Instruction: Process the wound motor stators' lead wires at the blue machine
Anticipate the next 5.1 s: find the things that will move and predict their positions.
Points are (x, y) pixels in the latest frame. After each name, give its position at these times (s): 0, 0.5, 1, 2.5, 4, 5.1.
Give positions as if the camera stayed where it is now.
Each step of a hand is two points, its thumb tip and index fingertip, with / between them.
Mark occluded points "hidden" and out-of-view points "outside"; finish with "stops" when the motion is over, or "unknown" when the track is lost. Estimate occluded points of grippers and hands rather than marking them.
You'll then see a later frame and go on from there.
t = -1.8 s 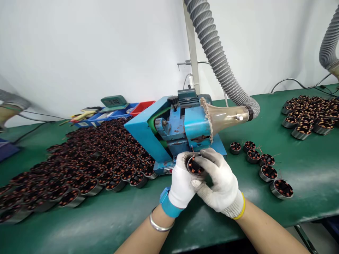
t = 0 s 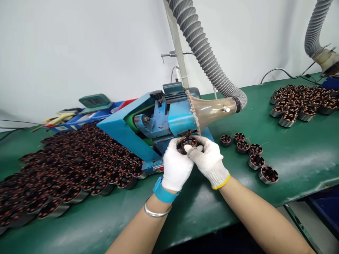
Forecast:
copper-wound motor stator: (188, 145) (188, 143) (188, 143) (184, 144) (148, 182) hidden
left hand: (200, 149)/(189, 139) (200, 145)/(190, 138) (200, 146)/(190, 138) (196, 145)/(183, 138) (138, 184)/(154, 172) unknown
right hand: (185, 147)/(187, 138) (187, 143)/(187, 137) (188, 144)/(188, 136) (191, 143)/(185, 136) (188, 164)/(183, 157) (164, 242)/(159, 206)

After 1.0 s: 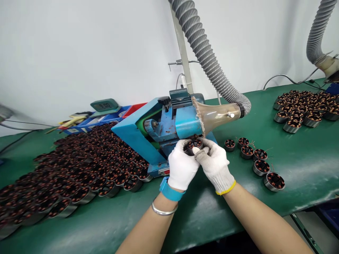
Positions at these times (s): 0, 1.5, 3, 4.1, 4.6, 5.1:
copper-wound motor stator: (193, 147) (190, 148) (155, 185) hidden hidden hidden
left hand: (205, 150)/(195, 142) (201, 149)/(188, 142) (146, 187)/(161, 175) unknown
right hand: (193, 148)/(193, 140) (196, 147)/(190, 140) (194, 168)/(189, 161) (171, 245)/(166, 209) (183, 216)/(175, 191) (224, 178)/(217, 161)

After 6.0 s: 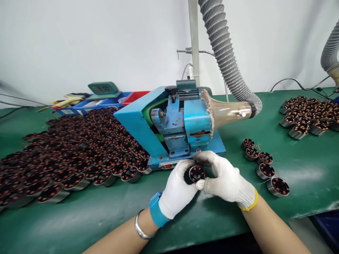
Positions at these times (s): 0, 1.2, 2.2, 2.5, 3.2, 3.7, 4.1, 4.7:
copper-wound motor stator: (197, 174) (203, 146) (185, 159) (194, 166) (195, 158) (199, 143) (200, 143) (200, 155)
left hand: (200, 177)/(196, 165) (205, 151)/(204, 138) (195, 162)/(183, 146) (198, 171)/(197, 155) (206, 164)/(197, 147) (209, 146)/(203, 141) (208, 146)/(203, 140) (204, 161)/(203, 148)
right hand: (195, 184)/(194, 155) (201, 148)/(203, 138) (208, 154)/(208, 146) (212, 148)/(209, 152) (194, 165)/(196, 150) (205, 142)/(200, 138) (206, 141)/(201, 137) (201, 160)/(201, 146)

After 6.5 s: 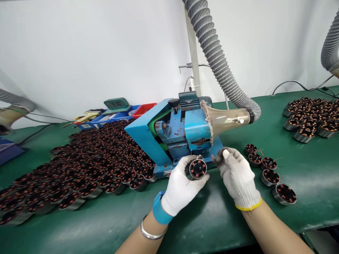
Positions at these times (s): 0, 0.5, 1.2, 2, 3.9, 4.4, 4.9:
copper-wound motor stator: (197, 169) (195, 159) (199, 153) (202, 152) hidden hidden hidden
copper-wound motor stator: (255, 159) (255, 159) (255, 159) (255, 159) hidden (248, 170) (212, 186)
left hand: (205, 174)/(198, 157) (206, 161)/(196, 151) (210, 160)/(202, 148) (211, 159)/(206, 146) unknown
right hand: (220, 151)/(220, 153) (201, 157)/(197, 152) (206, 153)/(202, 148) (202, 155)/(207, 148) unknown

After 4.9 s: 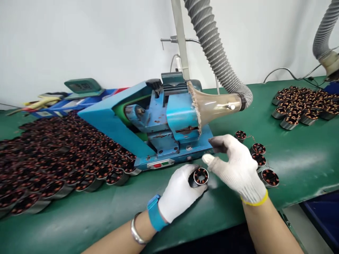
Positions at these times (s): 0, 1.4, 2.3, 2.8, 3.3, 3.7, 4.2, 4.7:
copper-wound motor stator: (200, 176) (190, 143) (182, 161) (179, 156) (187, 162) (183, 157) (186, 140) (187, 139)
left hand: (203, 182)/(199, 170) (194, 142)/(190, 134) (190, 163)/(180, 149) (187, 160)/(175, 141) unknown
right hand: (203, 159)/(209, 144) (176, 149)/(182, 148) (184, 166)/(183, 152) (190, 150)/(192, 145) (193, 148)/(195, 148) (183, 161)/(188, 145) (186, 143)/(186, 137) (188, 142)/(187, 136)

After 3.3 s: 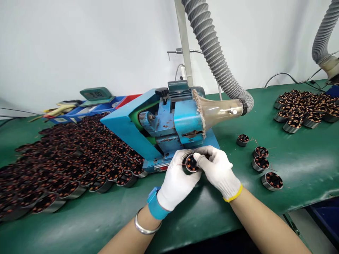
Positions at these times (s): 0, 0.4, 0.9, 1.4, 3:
copper-wound motor stator: (192, 164) (189, 159) (191, 143) (192, 142) (186, 145)
right hand: (198, 150)/(199, 150) (188, 162)/(192, 148) (191, 146)/(190, 140) (193, 145)/(191, 139) (189, 144)/(185, 139)

